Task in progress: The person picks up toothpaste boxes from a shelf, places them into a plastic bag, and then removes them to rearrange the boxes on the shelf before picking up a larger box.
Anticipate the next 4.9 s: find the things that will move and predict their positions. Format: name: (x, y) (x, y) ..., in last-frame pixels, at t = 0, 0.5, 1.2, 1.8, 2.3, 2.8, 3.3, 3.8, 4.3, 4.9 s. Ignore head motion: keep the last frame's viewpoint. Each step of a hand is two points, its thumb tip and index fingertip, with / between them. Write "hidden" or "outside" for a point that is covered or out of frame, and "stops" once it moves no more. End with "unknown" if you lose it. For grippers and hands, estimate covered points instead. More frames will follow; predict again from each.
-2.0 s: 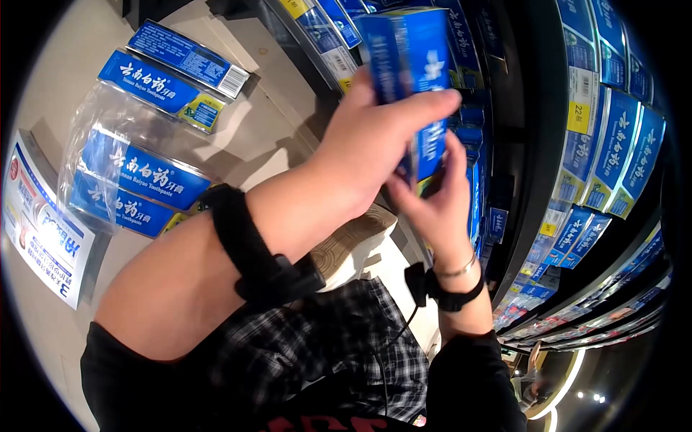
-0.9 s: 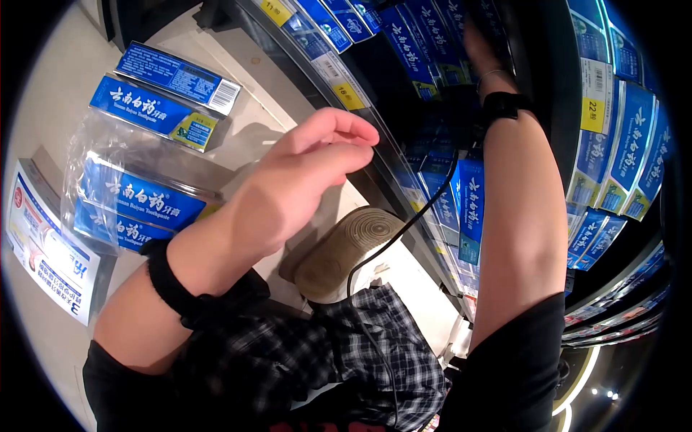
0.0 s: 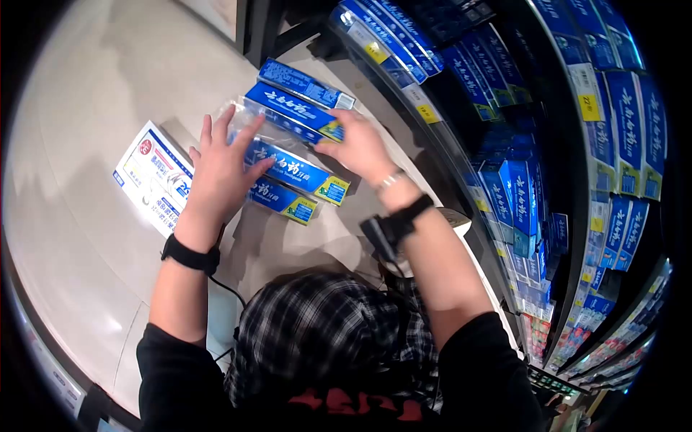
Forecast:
blue toothpaste box: (294, 112) (478, 109) (451, 103) (450, 112) (471, 127) stops
blue toothpaste box: (306, 86) (306, 86) (306, 86) (306, 86) (314, 87) (382, 130) (498, 124) (465, 100) (466, 108) (489, 117)
blue toothpaste box: (294, 173) (294, 173) (294, 173) (294, 173) (313, 177) (296, 173) (299, 156) (371, 188) (421, 169) (498, 148)
slim blue toothpaste box: (402, 30) (402, 30) (424, 28) (394, 32) (401, 27) stops
left hand: (260, 162)/(256, 119) (291, 159)/(289, 126) (406, 39)/(414, 14) (359, 8)/outside (286, 208)/(312, 156) (248, 169)/(262, 141) (242, 154)/(220, 88) (307, 164)/(277, 95) (330, 101)/(296, 55) (357, 145)/(336, 91)
right hand: (321, 149)/(332, 114) (482, 147)/(512, 130) (459, 125)/(463, 114) (464, 126)/(460, 118) (345, 114)/(350, 92) (420, 158)/(398, 161) (528, 152)/(502, 149) (495, 114)/(493, 111) (474, 115)/(472, 110) (471, 153)/(463, 129)

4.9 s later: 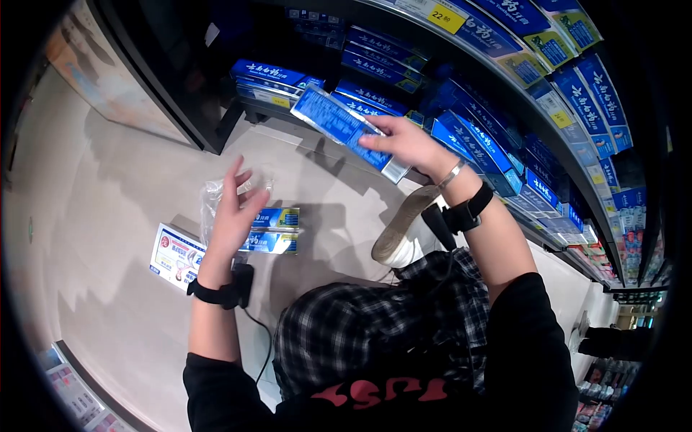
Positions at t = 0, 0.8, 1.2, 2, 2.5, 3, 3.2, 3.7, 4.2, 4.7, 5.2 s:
blue toothpaste box: (348, 132) (320, 169) (363, 55) (367, 80) (367, 80) (367, 80) (367, 80) (367, 80) (367, 80) (367, 80) hidden
blue toothpaste box: (268, 217) (268, 217) (268, 217) (277, 210) (338, 167) (355, 108) (370, 45) (373, 63) (367, 60) (367, 60) hidden
blue toothpaste box: (263, 241) (263, 241) (263, 241) (281, 232) (328, 201) (286, 211) (290, 213) (277, 199) (301, 136) (374, 38) hidden
clear plastic bag: (225, 197) (225, 197) (225, 197) (234, 224) (305, 232) (335, 238) (360, 214) (297, 139) (280, 205) (275, 174) (214, 204)
left hand: (264, 189)/(243, 159) (299, 149)/(277, 134) (244, 220)/(230, 195) (233, 219)/(232, 210) (309, 240)/(299, 208) (277, 198)/(279, 167) (280, 201)/(279, 169) (273, 197)/(265, 165) (291, 176)/(265, 158) (259, 207)/(259, 203) (238, 243)/(236, 250)
right hand: (359, 141)/(356, 124) (335, 195)/(333, 152) (379, 74)/(384, 48) (312, 239)/(294, 193) (358, 237)/(378, 166) (359, 141)/(373, 103) (377, 69)/(392, 44) (363, 80)/(370, 74) (323, 170)/(331, 120) (388, 55)/(388, 36) (348, 53)/(343, 40)

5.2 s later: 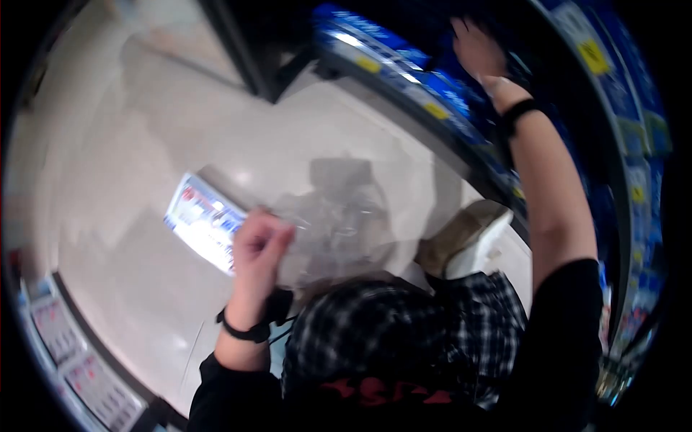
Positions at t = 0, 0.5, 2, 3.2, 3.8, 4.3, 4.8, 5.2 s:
clear plastic bag: (330, 232) (247, 299) hidden hidden hidden (171, 379) (336, 424) outside
large white toothpaste box: (208, 221) (212, 229) (230, 241) (230, 236) (220, 242) (262, 305) (478, 390) (475, 428)
slim blue toothpaste box: (370, 35) (370, 35) (311, 103) (374, 28) stops
left hand: (291, 230)/(287, 237) (212, 273)/(197, 264) (215, 255)/(205, 236) (212, 250)/(211, 239) (263, 264)/(197, 236) (265, 371)/(224, 334) (428, 402)/(450, 376) outside/(447, 412)
right hand: (458, 35)/(455, 18) (427, 55)/(427, 38) (299, 139)/(313, 125) (360, 115)/(364, 74) (503, 385)/(503, 386) (503, 405)/(507, 402) (509, 404)/(515, 382) outside/(526, 414)

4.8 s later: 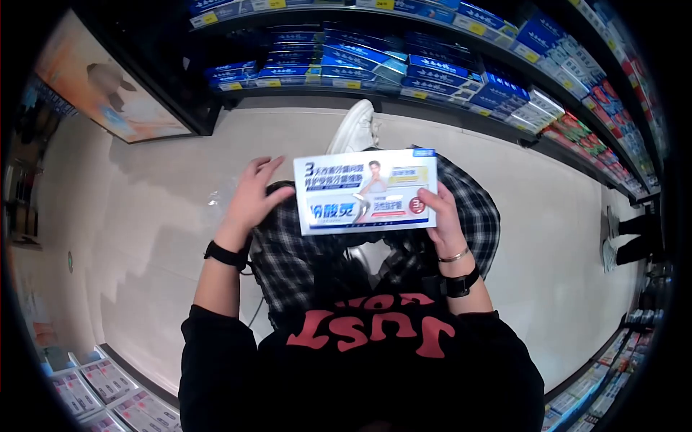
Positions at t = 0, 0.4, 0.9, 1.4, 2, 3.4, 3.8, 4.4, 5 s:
clear plastic bag: (221, 201) (248, 223) hidden hidden (239, 250) (611, 250) (596, 260) (597, 258) (422, 271)
large white toothpaste box: (365, 191) (364, 207) (369, 211) (360, 217) (357, 232) (627, 238) (624, 242) (619, 236) (507, 27)
left hand: (289, 189)/(280, 157) (299, 231)/(311, 193) (302, 243)/(289, 193) (298, 235)/(301, 196) (287, 225)/(297, 198) (570, 332)/(628, 329) (561, 338)/(604, 345) (560, 339)/(608, 336) (202, 13)/outside
right hand: (419, 191)/(414, 175) (427, 220)/(427, 177) (421, 244)/(450, 197) (422, 240)/(433, 204) (435, 224)/(439, 220) (607, 266)/(603, 232) (614, 267)/(619, 220) (617, 246)/(608, 194) (522, 285)/(521, 279)

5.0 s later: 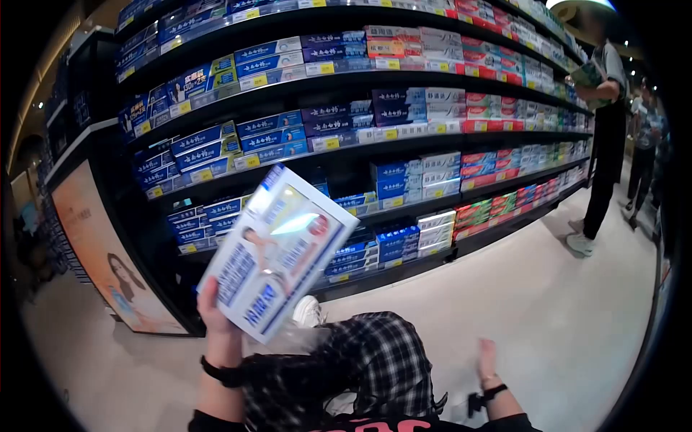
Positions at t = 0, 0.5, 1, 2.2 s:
clear plastic bag: (287, 337) (392, 249) (496, 210) hidden
large white toothpaste box: (277, 253) (431, 213) (519, 199) (581, 134)
left hand: (213, 276)/(234, 256) (410, 182)/(402, 181) (514, 167)/(508, 165) (562, 118)/(561, 121)
right hand: (481, 351)/(480, 348) outside/(524, 431) outside/(531, 425) (612, 261)/(605, 270)

